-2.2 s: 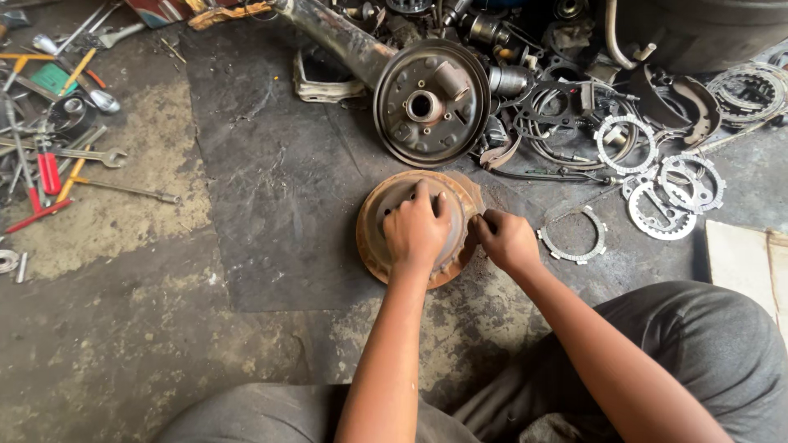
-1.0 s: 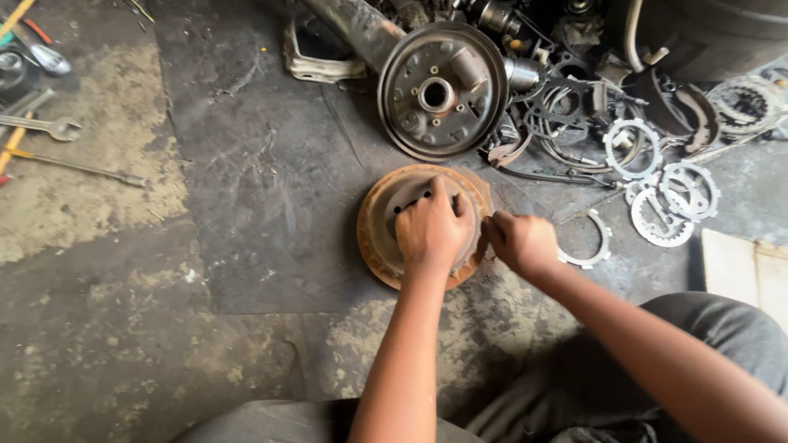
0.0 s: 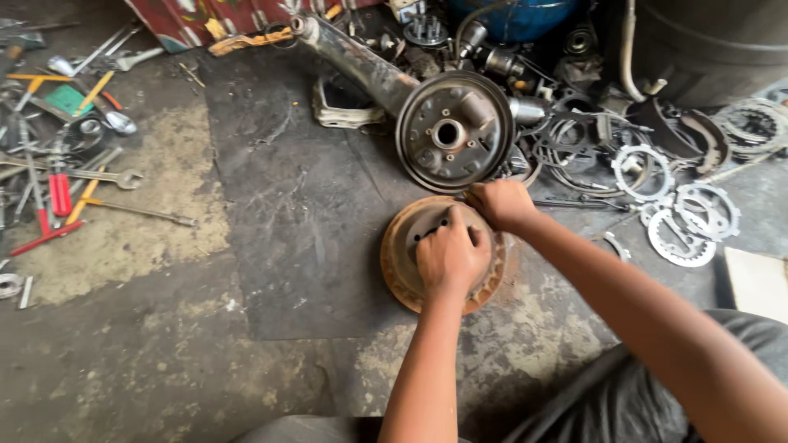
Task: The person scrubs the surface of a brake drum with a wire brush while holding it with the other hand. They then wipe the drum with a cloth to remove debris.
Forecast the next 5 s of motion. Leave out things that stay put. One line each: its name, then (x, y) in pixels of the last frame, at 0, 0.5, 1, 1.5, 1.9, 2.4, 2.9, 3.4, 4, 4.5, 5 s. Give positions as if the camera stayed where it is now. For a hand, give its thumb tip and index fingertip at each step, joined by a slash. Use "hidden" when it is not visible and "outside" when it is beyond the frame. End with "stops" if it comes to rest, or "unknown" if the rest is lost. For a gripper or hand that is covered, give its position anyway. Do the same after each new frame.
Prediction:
rusty finned brake drum: (442, 256) (431, 250) (435, 251) (440, 257) (435, 250) (438, 253) (439, 255) (437, 260) (443, 255) (359, 211) (351, 219)
small brown abrasive scrubbing piece: (469, 196) (499, 256) (481, 209) (514, 246) (495, 255) (497, 217) (493, 233) (506, 296) (557, 240) (542, 238) (536, 236)
left hand: (475, 227)/(458, 219) (469, 218)/(454, 215) (464, 218)/(448, 216) (467, 222)/(454, 220) (466, 223)/(452, 220) (463, 223)/(449, 220) (465, 221)/(450, 217) (466, 227)/(447, 221) (448, 215)/(430, 192) (313, 195)/(308, 176) (298, 215)/(304, 194)
right hand: (468, 198)/(482, 200) (508, 245)/(519, 252) (476, 209)/(491, 213) (508, 239)/(518, 250) (492, 254)/(500, 259) (493, 213)/(498, 218) (491, 230)/(496, 233) (501, 290)/(507, 294) (571, 226)/(554, 245) (555, 223)/(543, 244) (550, 223)/(540, 242)

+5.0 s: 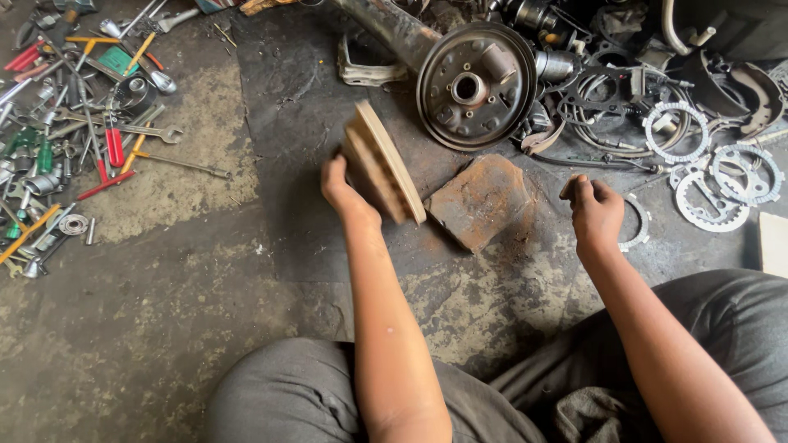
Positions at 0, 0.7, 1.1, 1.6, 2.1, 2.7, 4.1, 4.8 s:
rusty finned brake drum: (380, 164) (361, 164) (379, 186) (379, 170) (371, 164) (374, 166) (469, 157) (492, 135)
left hand: (332, 157)/(339, 139) (311, 160)/(317, 143) (324, 195)/(343, 173) (335, 163)/(336, 145) (329, 156)/(329, 134) (336, 166)/(332, 138) (485, 106)/(471, 108) (522, 103)/(521, 93)
right hand: (582, 176)/(569, 196) (575, 176)/(563, 196) (571, 177)/(562, 196) (574, 173)/(564, 193) (571, 177)/(560, 194) (566, 176)/(556, 194) (562, 171)/(541, 166) (569, 180)/(532, 174)

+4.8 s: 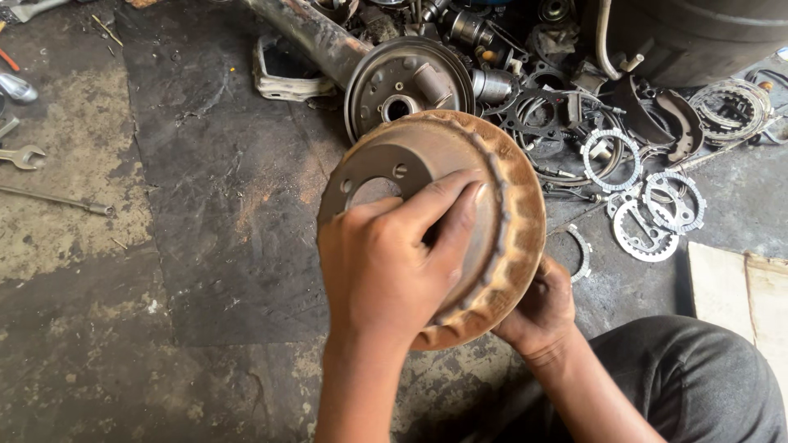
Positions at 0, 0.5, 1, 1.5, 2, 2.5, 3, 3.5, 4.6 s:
rusty finned brake drum: (432, 228) (403, 279) (348, 264) (384, 253) (405, 319) (405, 319) (405, 319) (405, 319) (390, 248)
small brown abrasive scrubbing piece: (504, 244) (504, 245) (515, 231) (515, 226) (537, 241) stops
dark grey cloth rag: hidden hidden hidden hidden outside outside (518, 365) (475, 383) (499, 274)
left hand: (470, 192)/(468, 173) (429, 232)/(423, 227) (357, 204)/(350, 202) (416, 219)/(404, 212) (430, 208)/(430, 179) (594, 421)/(580, 385) (477, 348)/(471, 318) (450, 427)/(464, 387) (407, 203)/(389, 186)
right hand: (524, 248)/(482, 235) (495, 244)/(492, 259) (509, 232)/(516, 234) (517, 219)/(520, 224) outside outside (649, 401)/(560, 331) outside/(483, 426) (464, 236)/(449, 221)

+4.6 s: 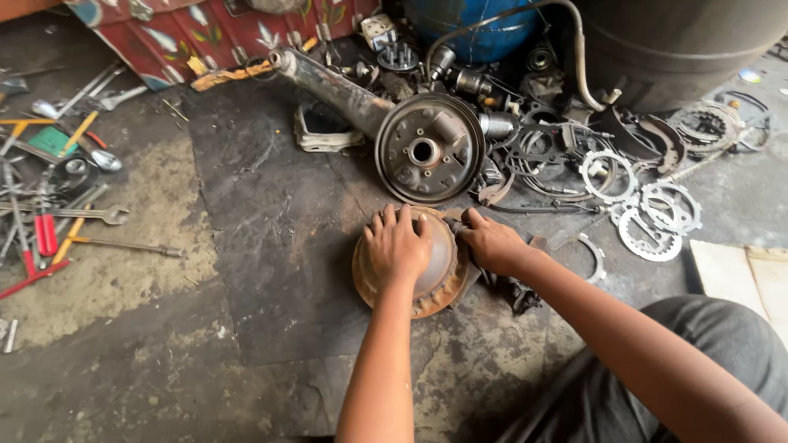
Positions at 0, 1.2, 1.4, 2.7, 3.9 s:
dark grey cloth rag: (507, 278) (495, 277) (495, 269) (464, 342) (435, 350)
left hand: (422, 219)/(405, 208) (430, 223)/(391, 193) (426, 220)/(389, 195) (418, 226)/(395, 197) (419, 226)/(396, 197)
right hand: (472, 246)/(458, 235) (474, 289)/(472, 284) (480, 271)/(467, 255) (456, 337)/(452, 330) (437, 336)/(436, 333)

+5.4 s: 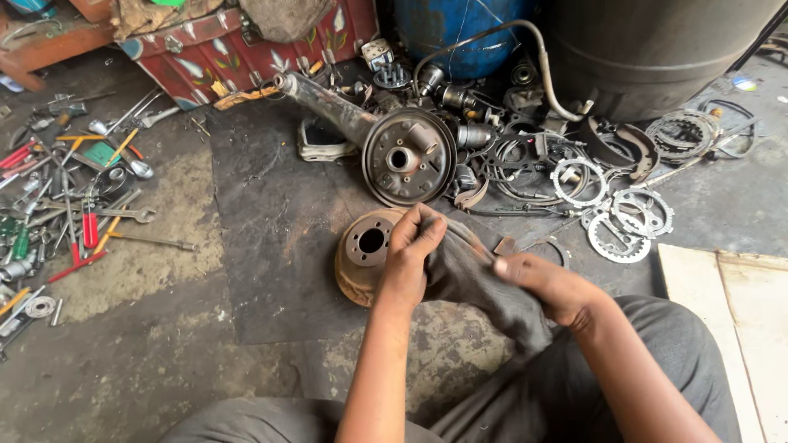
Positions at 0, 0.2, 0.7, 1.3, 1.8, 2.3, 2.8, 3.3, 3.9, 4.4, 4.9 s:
dark grey cloth rag: (483, 281) (474, 283) (582, 250) (602, 268) (564, 252) (558, 249) (521, 272) (492, 295) (477, 302) (477, 302) (473, 310)
left hand: (442, 220)/(438, 229) (424, 206)/(422, 215) (579, 320)/(589, 312) (556, 326)/(558, 319) (402, 267)/(382, 247) (381, 209)/(364, 206) (397, 224)/(393, 209) (393, 228)/(389, 215) stops
right hand: (501, 265)/(486, 282) (504, 265)/(488, 264) (608, 195)/(590, 194) (655, 188)/(647, 205) (579, 196)/(573, 197) (579, 199)/(574, 198) (461, 268)/(465, 266) (438, 305)/(439, 299) (426, 331)/(431, 326) (421, 321)/(424, 318) (432, 346)/(437, 341)

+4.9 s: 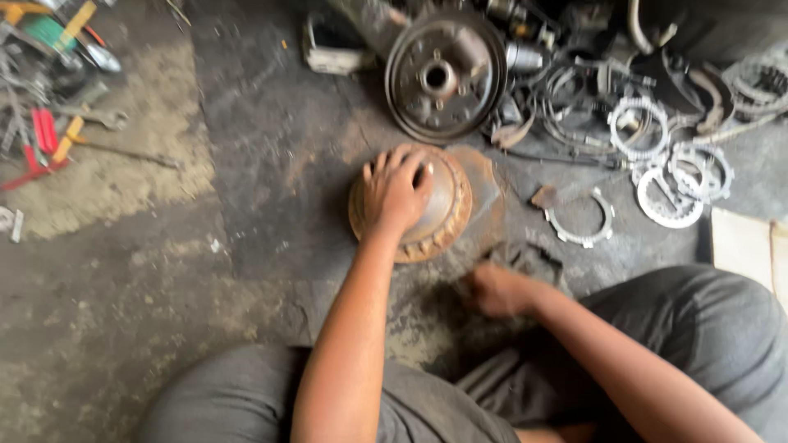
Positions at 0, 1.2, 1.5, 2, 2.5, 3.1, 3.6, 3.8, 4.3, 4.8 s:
rusty finned brake drum: (410, 203) (412, 203) (411, 205) (413, 212) (411, 208) (410, 211) (414, 204) (413, 200) (423, 185) (415, 189)
dark grey cloth rag: (515, 268) (516, 252) (518, 256) (527, 224) (505, 224) (508, 218) (497, 215) (511, 208) (520, 215) (500, 242)
left hand: (429, 170)/(424, 154) (430, 170)/(426, 154) (430, 170)/(426, 154) (430, 179)/(425, 165) (427, 177)/(423, 162) (352, 165)/(342, 173) (363, 161)/(347, 186) (355, 160)/(325, 183) (412, 156)/(384, 136) (433, 166)/(382, 135)
right hand: (466, 304)/(470, 298) (483, 213)/(490, 205) (482, 228)/(491, 220) (520, 194)/(501, 184) (494, 218)/(474, 206) (499, 195)/(495, 194) (482, 206)/(470, 209) (484, 172)/(474, 173) (497, 172)/(497, 164) (455, 240)/(466, 237)

